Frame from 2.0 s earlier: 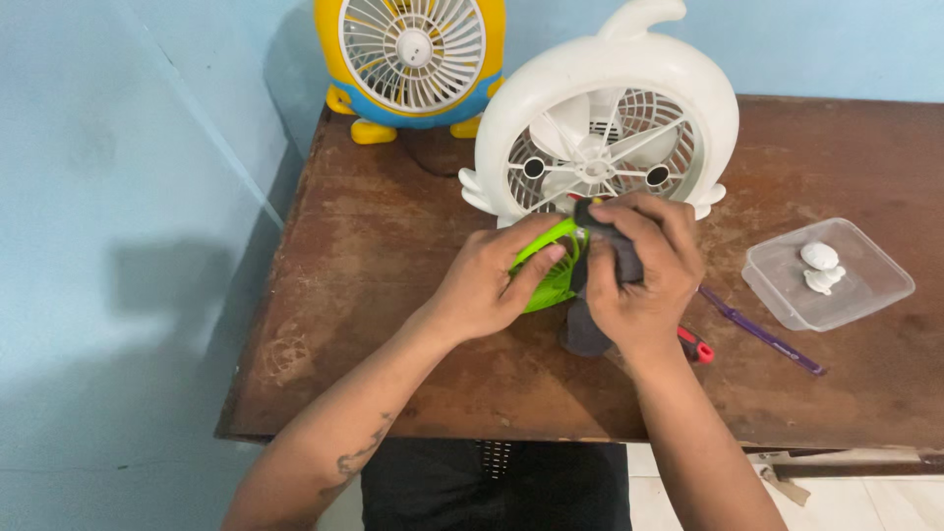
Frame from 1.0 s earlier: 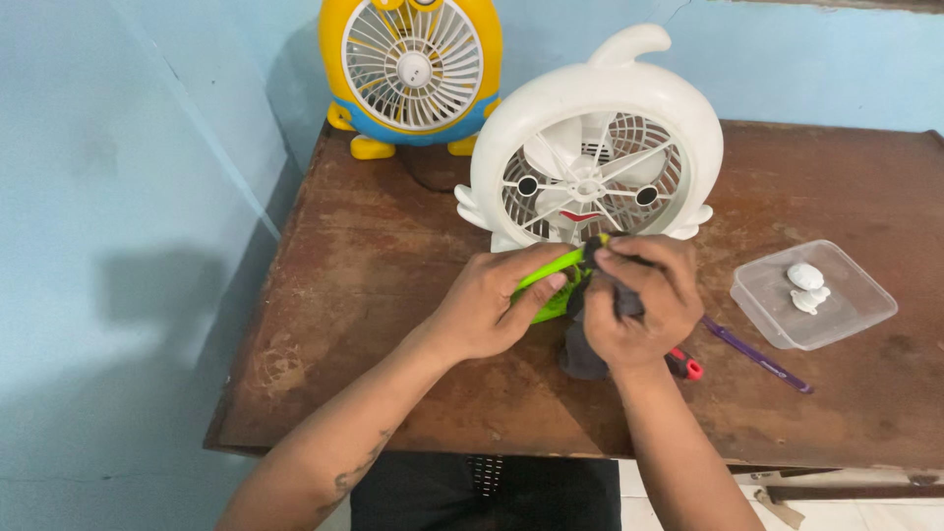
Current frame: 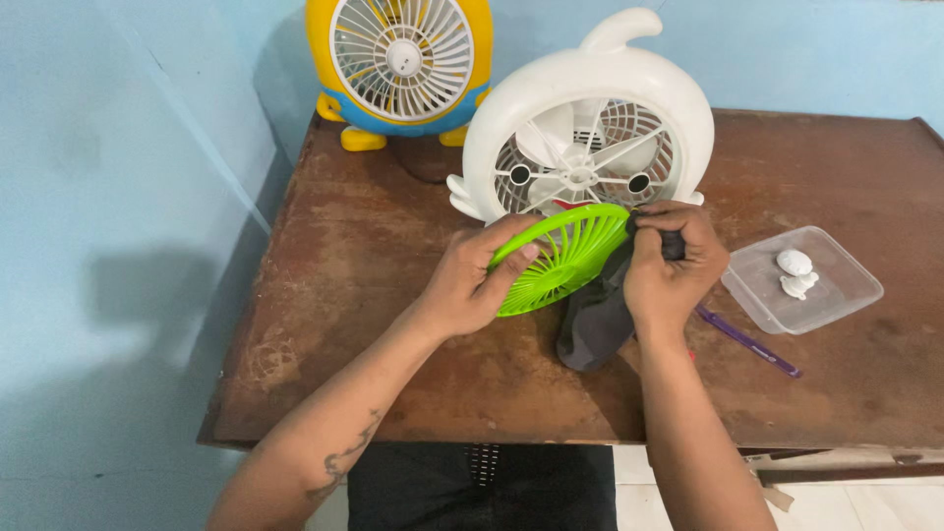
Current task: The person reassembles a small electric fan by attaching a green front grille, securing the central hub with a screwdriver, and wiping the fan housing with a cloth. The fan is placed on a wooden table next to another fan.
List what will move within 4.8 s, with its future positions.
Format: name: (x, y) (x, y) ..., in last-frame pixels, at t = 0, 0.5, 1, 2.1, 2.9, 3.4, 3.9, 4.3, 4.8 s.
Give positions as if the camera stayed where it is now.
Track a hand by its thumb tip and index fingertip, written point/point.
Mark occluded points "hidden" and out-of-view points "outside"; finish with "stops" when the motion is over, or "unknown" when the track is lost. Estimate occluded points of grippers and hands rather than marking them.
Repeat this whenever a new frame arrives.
green fan grille: (558, 263) (547, 251) (531, 259) (548, 262) (553, 267) (541, 260) (529, 226) (554, 226) (602, 170)
dark gray cloth: (600, 302) (597, 298) (591, 293) (618, 307) (631, 303) (626, 315) (665, 299) (863, 59) (743, 136)
white fan: (587, 152) (587, 152) (587, 152) (587, 152) (587, 152) (587, 152) (587, 152) (587, 152) (602, 138)
left hand: (534, 247)/(548, 224) (519, 228)/(528, 208) (500, 249)/(525, 191) (528, 236)/(544, 203) (535, 240)/(551, 211) (509, 220)/(520, 196) (458, 180)/(470, 161) (481, 185)/(493, 166) (533, 157)/(522, 128)
right hand: (652, 224)/(646, 221) (636, 214)/(635, 217) (593, 227)/(594, 211) (625, 257)/(622, 238) (630, 249)/(631, 234) (614, 271)/(606, 259) (719, 221)/(713, 224) (908, 84)/(903, 92) (625, 203)/(746, 101)

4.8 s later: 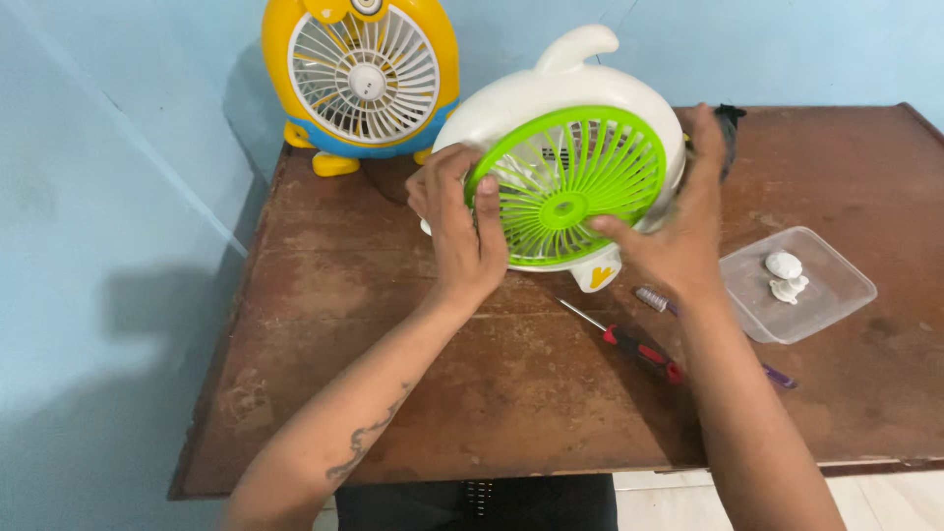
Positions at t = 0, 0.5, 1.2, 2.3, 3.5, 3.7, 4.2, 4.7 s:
green fan grille: (565, 192) (552, 186) (544, 191) (544, 193) (428, 319) (430, 338) (414, 359) (414, 359)
white fan: (558, 162) (554, 159) (549, 162) (544, 164) stops
white plastic hub connector: (788, 288) (788, 288) (788, 288) (719, 239) (532, 208) stops
left hand: (490, 183)/(478, 153) (503, 188)/(445, 127) (529, 227)/(502, 168) (531, 241)/(534, 207) (442, 276)/(432, 234) (449, 291)/(438, 246) (506, 224)/(501, 181) (511, 208)/(508, 205)
right hand: (592, 222)/(710, 114) (578, 205)/(695, 123) (557, 230)/(676, 144) (711, 253)/(735, 232) (541, 222)/(544, 200) stops

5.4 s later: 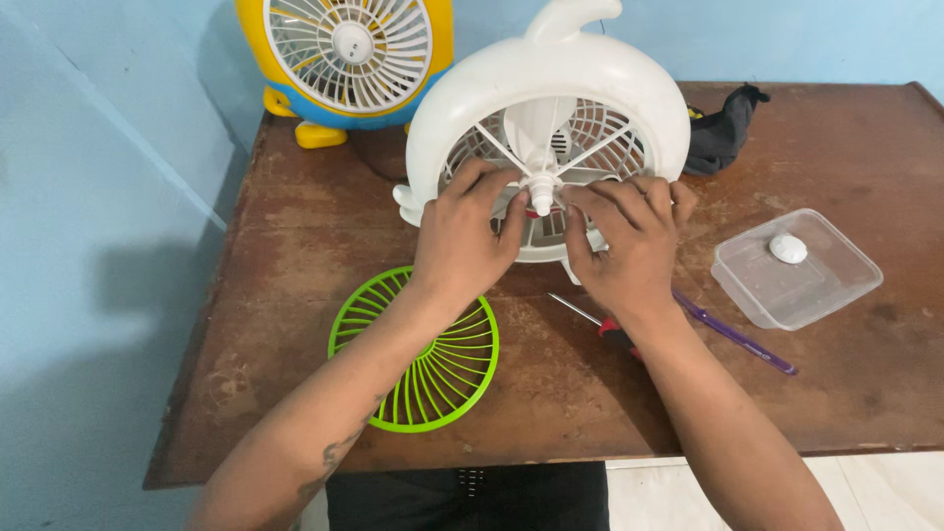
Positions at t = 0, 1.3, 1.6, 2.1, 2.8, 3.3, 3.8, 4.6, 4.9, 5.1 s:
white plastic hub connector: (541, 195) (511, 202) (511, 202) (511, 202) (528, 201) (541, 200) stops
clear plastic container: (797, 268) (808, 271) (800, 266) (804, 264) (748, 263) stops
left hand: (519, 200)/(516, 178) (719, 291)/(739, 270) (698, 283)/(714, 272) (712, 281)/(718, 251) (590, 259)/(566, 244) (542, 223)/(522, 155) (547, 219)/(530, 161) (549, 225)/(532, 170) stops
right hand: (575, 212)/(568, 193) (795, 459)/(813, 426) (860, 386)/(899, 349) (732, 293)/(724, 277) (707, 249)/(711, 245) (569, 213)/(570, 200) (572, 210)/(566, 197) (562, 200)/(569, 195) stops

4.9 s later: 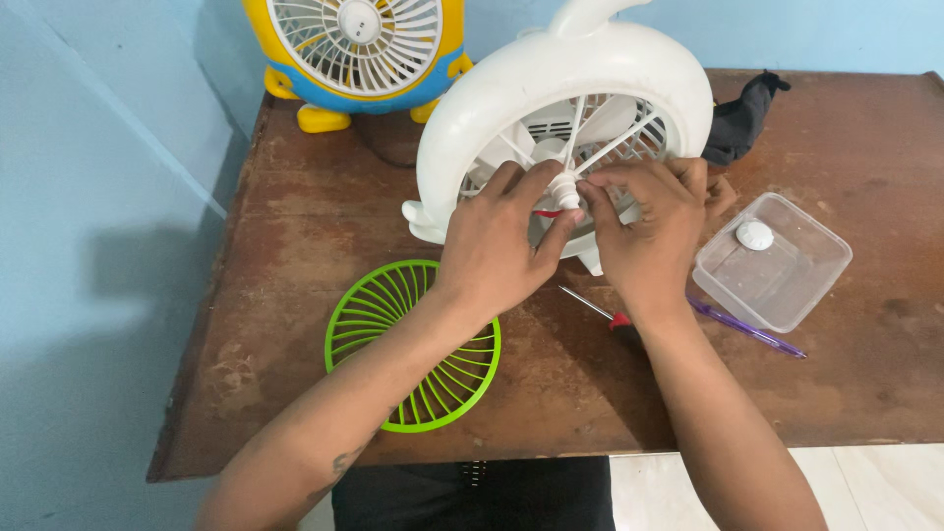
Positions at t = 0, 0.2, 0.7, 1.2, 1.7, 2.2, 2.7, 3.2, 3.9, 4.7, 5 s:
white fan: (563, 142) (565, 143) (566, 148) (565, 154) stops
white plastic hub connector: (565, 192) (564, 192) (562, 196) (563, 208) (564, 209) (564, 210) (568, 216) stops
red and black screwdriver: (621, 322) (621, 322) (632, 324) (638, 309) (631, 298) (620, 300) (627, 304) (627, 287) (630, 289) (632, 298) (632, 301)
left hand: (573, 217)/(556, 162) (573, 218)/(557, 166) (571, 222)/(559, 169) (575, 236)/(561, 180) (575, 237)/(559, 181) (575, 236)/(559, 181) (578, 239)/(562, 183) (584, 246)/(563, 193) stops
right hand: (584, 187)/(590, 182) (590, 192)/(594, 183) (646, 350)/(661, 320) (642, 330)/(671, 309) (634, 321)/(659, 296) (620, 318)/(650, 302) (624, 315)/(646, 299) (646, 299)/(643, 288) (641, 292)/(653, 289) (619, 305)/(655, 287) (624, 303)/(647, 288)

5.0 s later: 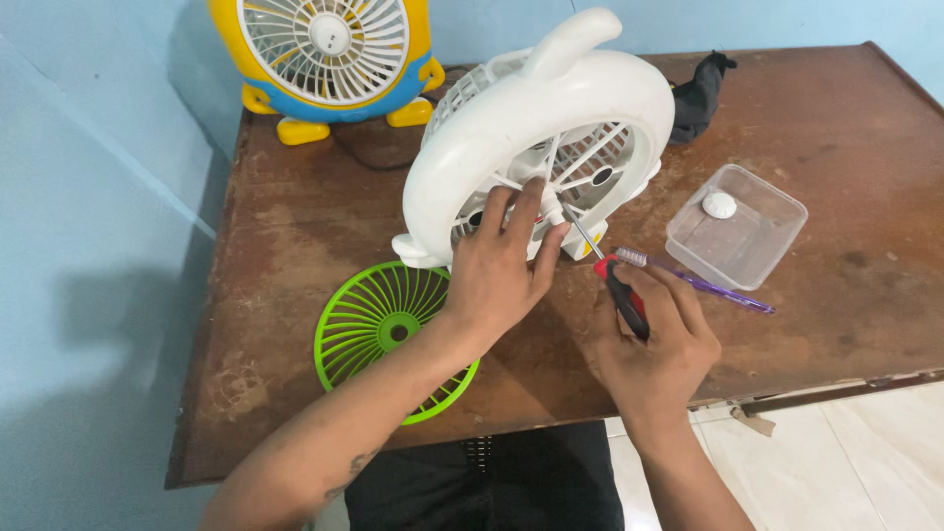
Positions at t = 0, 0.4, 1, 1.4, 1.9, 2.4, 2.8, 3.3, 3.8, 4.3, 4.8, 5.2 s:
red and black screwdriver: (614, 282) (612, 269) (610, 275) (608, 277) (612, 273) (614, 274) (615, 275) (620, 273) (618, 268) stops
right hand: (605, 283)/(624, 266) (617, 276)/(623, 258) (610, 278)/(621, 265) (594, 291)/(628, 273) (624, 267)/(622, 257) (612, 278)/(624, 262) (612, 293)/(632, 277) (613, 276)/(636, 256) (614, 279)/(632, 259) (620, 276)/(636, 249) (603, 279)/(655, 243) (614, 289)/(642, 263)

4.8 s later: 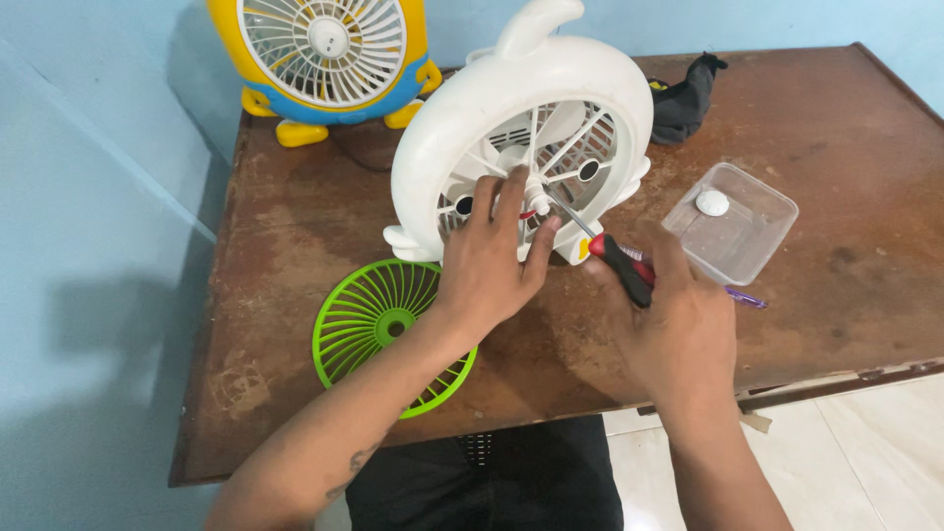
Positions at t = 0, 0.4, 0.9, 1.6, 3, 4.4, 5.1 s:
white plastic hub connector: (537, 198) (537, 195) (538, 191) (543, 200) (713, 212) (696, 221) (566, 254)
red and black screwdriver: (611, 255) (609, 251) (604, 257) (622, 259) (745, 200) (757, 199) (615, 226)
left hand: (551, 224)/(521, 168) (541, 216)/(524, 169) (543, 213)/(523, 170) (540, 221)/(530, 180) (691, 234)/(722, 215) (694, 236)/(702, 203) (557, 272)/(573, 222)
right hand: (596, 267)/(646, 231) (606, 275)/(634, 249) (607, 283)/(624, 251) (620, 276)/(651, 257) (729, 229)/(727, 225) (731, 227)/(734, 218) (597, 254)/(599, 245)

